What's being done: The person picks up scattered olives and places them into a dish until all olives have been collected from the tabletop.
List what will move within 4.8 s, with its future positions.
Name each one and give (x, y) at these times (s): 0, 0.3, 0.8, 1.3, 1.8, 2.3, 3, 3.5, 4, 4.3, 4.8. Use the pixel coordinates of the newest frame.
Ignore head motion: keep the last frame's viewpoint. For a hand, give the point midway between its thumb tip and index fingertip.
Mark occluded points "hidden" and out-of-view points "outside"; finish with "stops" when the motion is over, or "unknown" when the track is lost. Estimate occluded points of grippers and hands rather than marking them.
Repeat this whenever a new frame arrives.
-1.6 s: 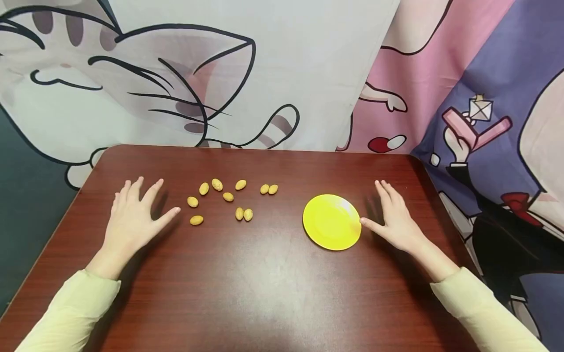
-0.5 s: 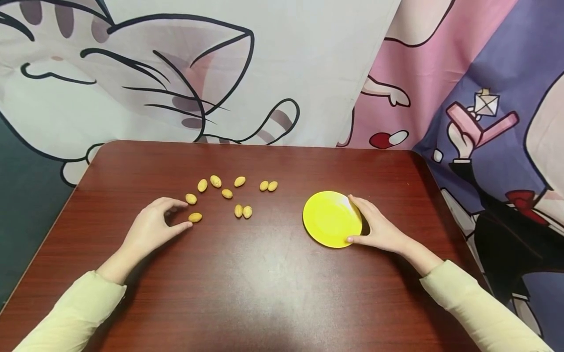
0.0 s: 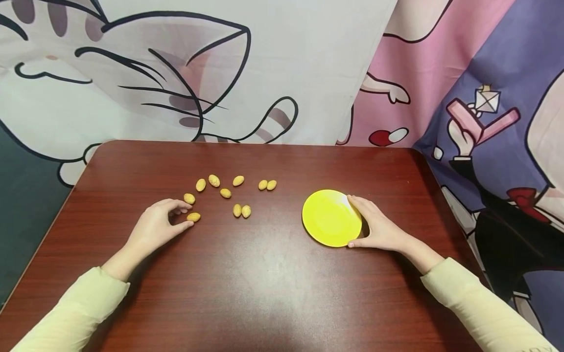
yellow olive: (194, 217) (195, 216) (203, 211) (239, 203) (276, 201) (309, 207) (330, 219) stops
left hand: (189, 217) (190, 217) (200, 213) (236, 205) (273, 203) (309, 210) (331, 220) (320, 214) (283, 186) (249, 177) (204, 184)

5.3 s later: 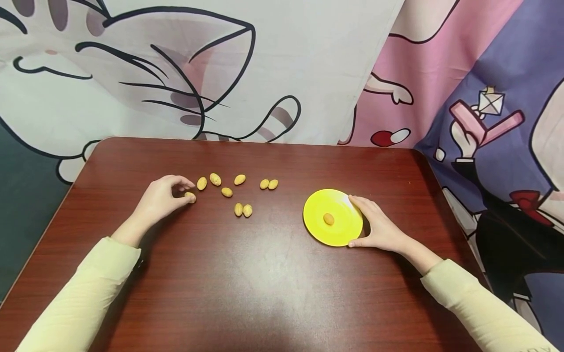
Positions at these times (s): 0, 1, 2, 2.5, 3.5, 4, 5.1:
yellow olive: (190, 198) (200, 193) (263, 195) (290, 204) (321, 218) stops
left hand: (192, 193) (200, 193) (264, 196) (292, 206) (322, 219) (321, 218) (251, 178)

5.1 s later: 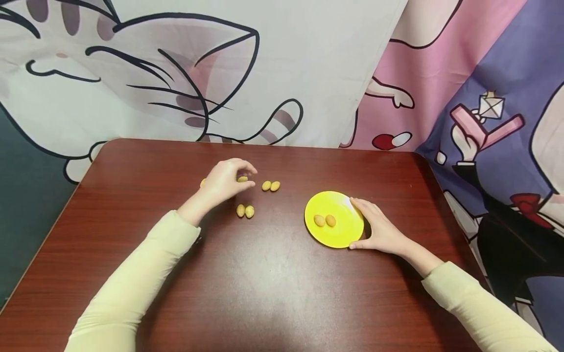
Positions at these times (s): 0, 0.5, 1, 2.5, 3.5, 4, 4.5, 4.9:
yellow olive: (203, 183) (204, 183) (205, 184) (248, 178) (308, 191) (319, 205) (320, 211) (319, 212)
left hand: (253, 179) (219, 176) (205, 181) (248, 179) (309, 193) (320, 206) (324, 211) (320, 207)

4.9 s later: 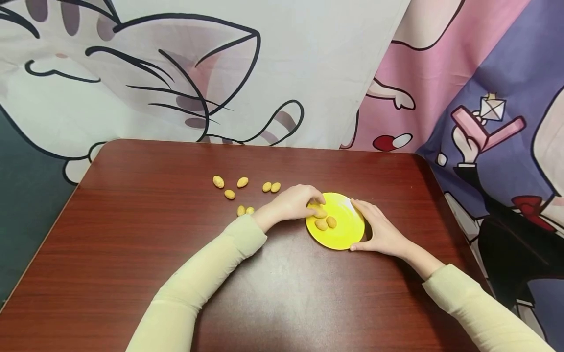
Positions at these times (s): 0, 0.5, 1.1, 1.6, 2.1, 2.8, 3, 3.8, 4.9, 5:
yellow olive: (219, 182) (219, 182) (219, 182) (219, 182) (218, 181) (222, 177) (229, 177) (271, 189) (329, 222) (330, 224)
left hand: (321, 208) (292, 192) (248, 177) (227, 177) (219, 180) (223, 178) (230, 178) (274, 190) (332, 226) (333, 227)

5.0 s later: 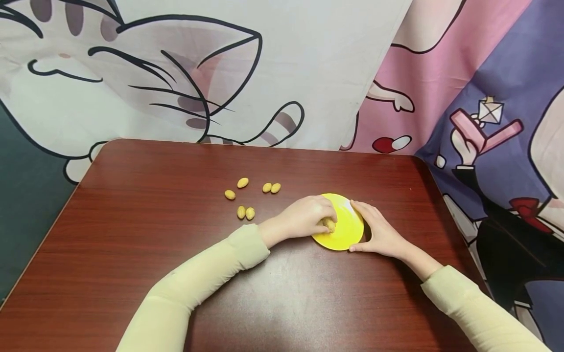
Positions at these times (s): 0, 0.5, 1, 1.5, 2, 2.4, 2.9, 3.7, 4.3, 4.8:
yellow olive: (242, 183) (242, 183) (242, 183) (242, 183) (243, 183) (243, 182) (243, 182) (257, 179) (295, 188) (323, 197)
left hand: (333, 228) (334, 233) (321, 217) (288, 195) (258, 182) (248, 179) (243, 182) (258, 179) (297, 189) (325, 198)

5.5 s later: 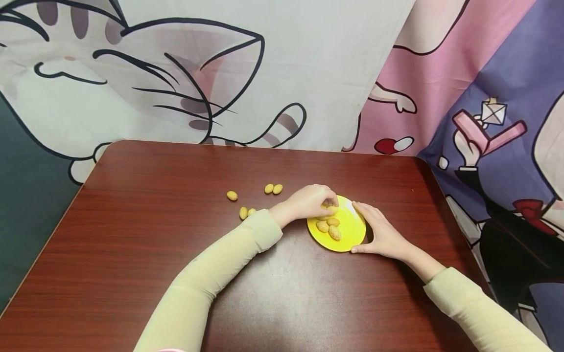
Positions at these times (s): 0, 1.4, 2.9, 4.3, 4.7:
yellow olive: (232, 196) (232, 196) (233, 196) (270, 191) (298, 196)
left hand: (335, 211) (298, 188) (234, 194) (272, 192) (300, 198)

